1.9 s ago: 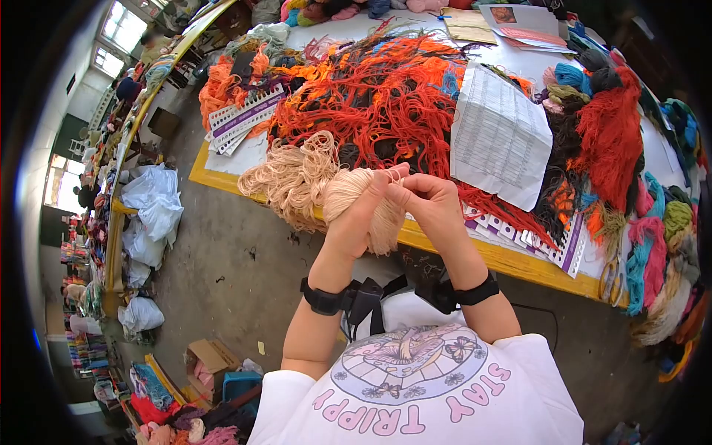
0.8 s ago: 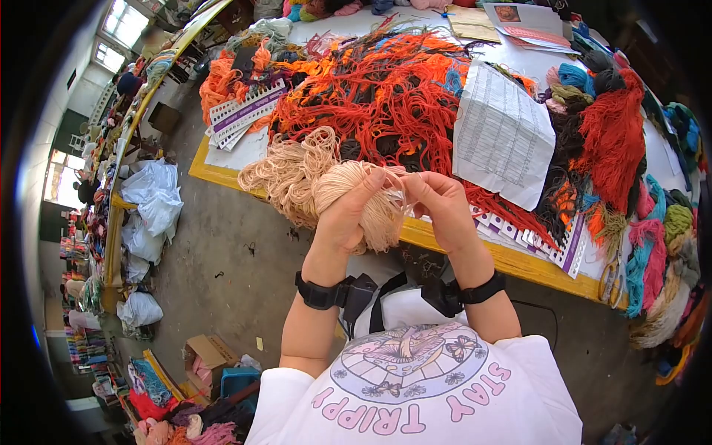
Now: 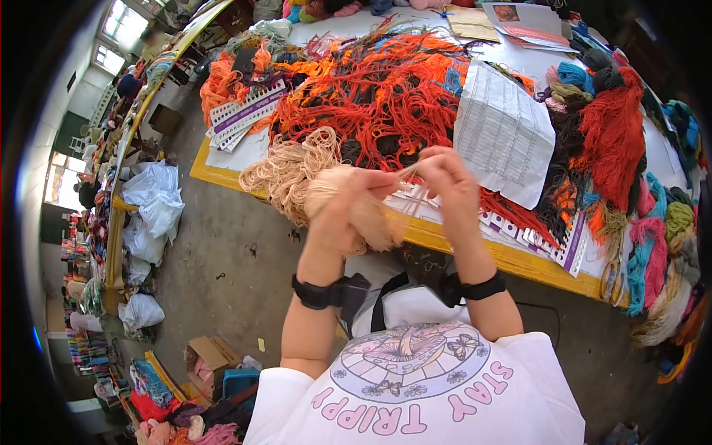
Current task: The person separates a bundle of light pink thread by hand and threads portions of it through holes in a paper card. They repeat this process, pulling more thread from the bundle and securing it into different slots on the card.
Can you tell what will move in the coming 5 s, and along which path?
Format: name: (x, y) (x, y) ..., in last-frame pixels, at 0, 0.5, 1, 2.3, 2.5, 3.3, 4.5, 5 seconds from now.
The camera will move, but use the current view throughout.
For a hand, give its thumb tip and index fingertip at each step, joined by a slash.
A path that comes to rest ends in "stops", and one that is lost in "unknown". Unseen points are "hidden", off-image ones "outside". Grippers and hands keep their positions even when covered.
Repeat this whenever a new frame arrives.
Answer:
light pink thread bundle: (350, 200) (284, 253) (357, 195) (371, 193) (372, 195) (357, 190) (369, 191) (373, 189)
light pink thread strands: (409, 178) (528, 256) (518, 223) (509, 226) (508, 227) (506, 224) (411, 187) (412, 183)
left hand: (350, 170)/(374, 166) (197, 232)/(203, 228) (403, 186)/(409, 184) (410, 182)/(414, 193) (415, 187)/(418, 192) (394, 182)/(400, 183) (402, 183)/(403, 177) (412, 186)/(402, 184)
right hand: (430, 166)/(426, 171) (654, 227)/(654, 228) (451, 173)/(436, 183) (427, 187)/(430, 186) (427, 189)/(429, 187) (429, 187)/(426, 185) (424, 189)/(427, 184) (425, 187)/(424, 179)

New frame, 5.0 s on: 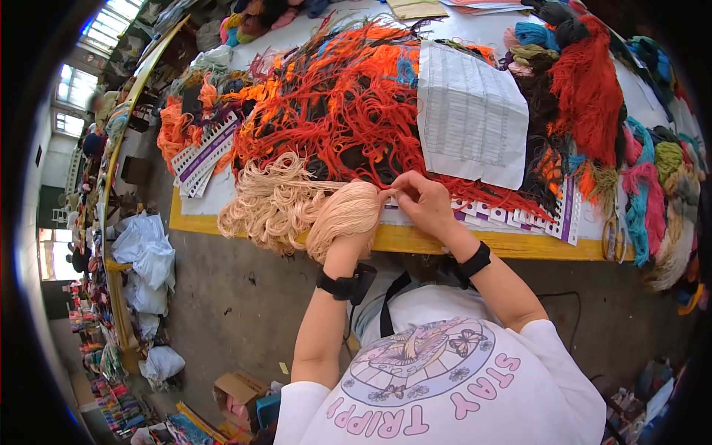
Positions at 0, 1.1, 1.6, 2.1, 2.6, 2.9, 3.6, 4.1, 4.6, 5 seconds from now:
light pink thread bundle: (347, 209) (303, 241) (320, 246) (320, 242) (320, 243) (320, 245) (321, 241) (318, 238) (314, 237) (308, 250)
left hand: (386, 197)/(375, 196) (300, 209)/(348, 190) (309, 206)/(357, 197) (307, 201)/(355, 196) (330, 211)/(357, 201) (329, 210)/(359, 197) (338, 210)/(355, 198) (340, 212)/(351, 200) (336, 213)/(344, 199) (290, 227)/(304, 211)
right hand: (399, 195)/(397, 186) (336, 222)/(332, 220) (378, 197)/(367, 205) (366, 228)/(364, 220) (383, 203)/(373, 209) (364, 220)/(361, 219) (363, 210)/(362, 219) (359, 211)/(362, 217) (350, 215)/(351, 217) (392, 187)/(383, 191)

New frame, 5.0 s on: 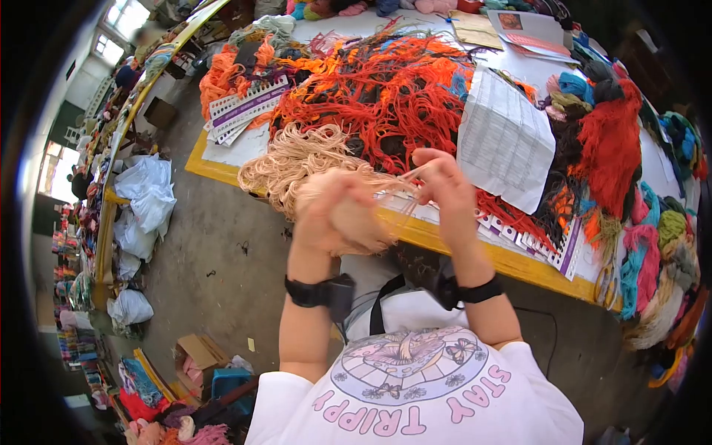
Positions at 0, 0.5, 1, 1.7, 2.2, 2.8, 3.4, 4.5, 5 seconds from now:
light pink thread bundle: (343, 205) (292, 264) (360, 198) (383, 192) (380, 196) (382, 197) (381, 197) (380, 188) (355, 181)
light pink thread strands: (409, 180) (519, 302) (512, 240) (508, 232) (507, 237) (505, 237) (505, 236) (435, 193) (411, 180)
left hand: (332, 180)/(348, 169) (197, 241)/(205, 229) (390, 178)/(398, 186) (430, 189)/(431, 188) (421, 189)/(417, 194) (425, 191)/(425, 197) (424, 194)/(425, 200) (413, 179)/(419, 185) (373, 152)/(380, 152)
right hand: (437, 168)/(426, 170) (634, 216)/(632, 219) (439, 198)/(441, 189) (438, 191)/(436, 189) (441, 192)/(440, 192) (436, 196)/(437, 193) (432, 188)/(433, 193) (432, 195)/(434, 187) (438, 189)/(436, 189)

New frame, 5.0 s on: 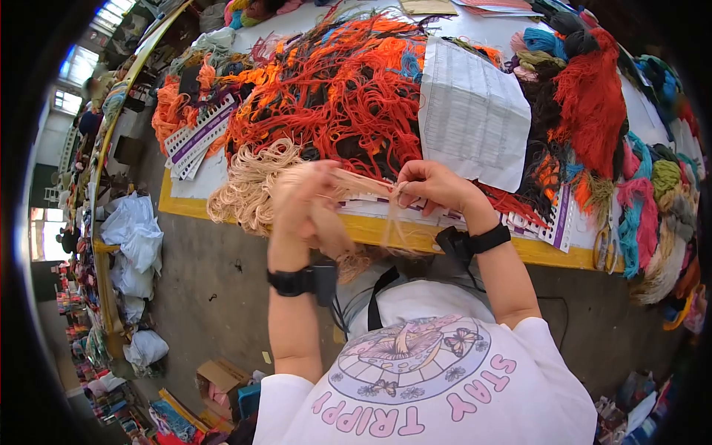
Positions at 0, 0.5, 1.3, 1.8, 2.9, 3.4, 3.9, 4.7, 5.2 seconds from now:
light pink thread bundle: (311, 202) (314, 204) (343, 204) (319, 195) (351, 241) (382, 235) (384, 239) (297, 268) (345, 249)
printed paper sheet: (474, 113) (474, 113) (474, 113) (474, 113) (486, 113) (500, 96) (526, 78) stops
left hand: (323, 168)/(332, 164) (344, 180)/(345, 170) (380, 193)/(374, 186) (349, 178)/(346, 172) (395, 216)/(394, 208) (428, 230)/(430, 211) (427, 230)/(429, 212) (263, 228)/(294, 213) (353, 216)/(392, 202)
right hand: (405, 189)/(403, 188) (400, 193)/(399, 187) (401, 190)/(399, 182) (398, 194)/(396, 178) (430, 154)/(434, 132) (500, 149)/(509, 131) (507, 196)/(506, 184) (390, 196)/(386, 183) (403, 215)/(398, 219)

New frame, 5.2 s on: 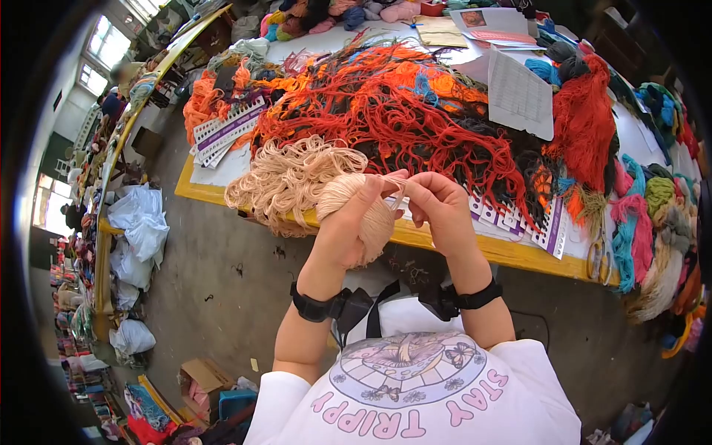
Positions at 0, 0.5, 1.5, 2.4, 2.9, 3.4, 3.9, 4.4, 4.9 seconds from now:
light pink thread bundle: (356, 207) (364, 208) (362, 210) (360, 210) (357, 209) (349, 211) (287, 257) (365, 197) (364, 199)
light pink thread strands: hidden hidden hidden hidden hidden (400, 195) (503, 252) (485, 215) (484, 217)
left hand: (367, 174)/(398, 175) (363, 171)/(403, 174) (374, 177)/(398, 180) (382, 184)/(397, 184) (381, 181)/(391, 179) (353, 181)/(367, 179) (197, 229)/(206, 231) (417, 189)/(419, 190) (408, 192)/(406, 192)
right hand: (407, 184)/(403, 189) (405, 186)/(400, 189) (406, 192)/(401, 195) (420, 179)/(406, 186) (403, 193)/(400, 197) (417, 182)/(412, 184) (627, 193)/(622, 191) (424, 183)/(411, 184) (422, 179)/(420, 184)

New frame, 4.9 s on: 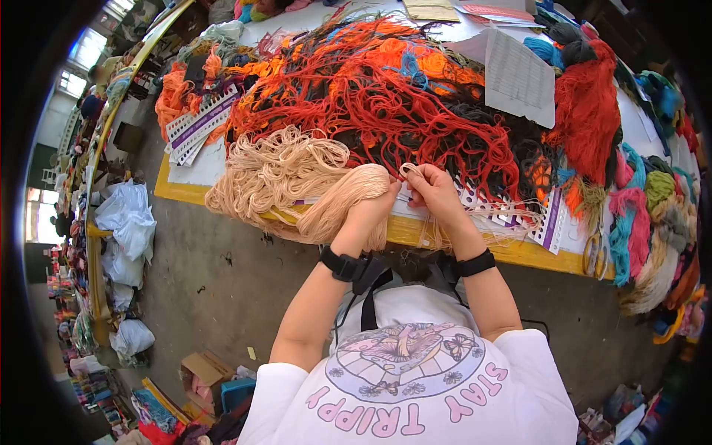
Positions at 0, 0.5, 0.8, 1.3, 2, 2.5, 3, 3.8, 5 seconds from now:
light pink thread bundle: (347, 195) (355, 192) (354, 191) (352, 193) (333, 193) (360, 193) (269, 177) (351, 189) (350, 199)
light pink thread strands: (478, 216) (481, 215) (483, 217) (481, 215) (473, 210) (407, 186) (363, 166) (392, 182) hidden
left hand: (395, 186)/(392, 185) (405, 181)/(397, 187) (401, 180)/(398, 194) (398, 182)/(399, 189) (372, 180)/(377, 182) (398, 193)/(396, 200) (250, 120)/(258, 118) (388, 182)/(383, 181) (354, 153)/(394, 160)
right hand: (410, 173)/(408, 178) (414, 175)/(413, 180) (413, 179)/(414, 184) (410, 186)/(413, 185) (416, 184)/(410, 185) (407, 188)/(406, 178) (413, 179)/(412, 179) (408, 187)/(408, 181) (413, 174)/(401, 174)

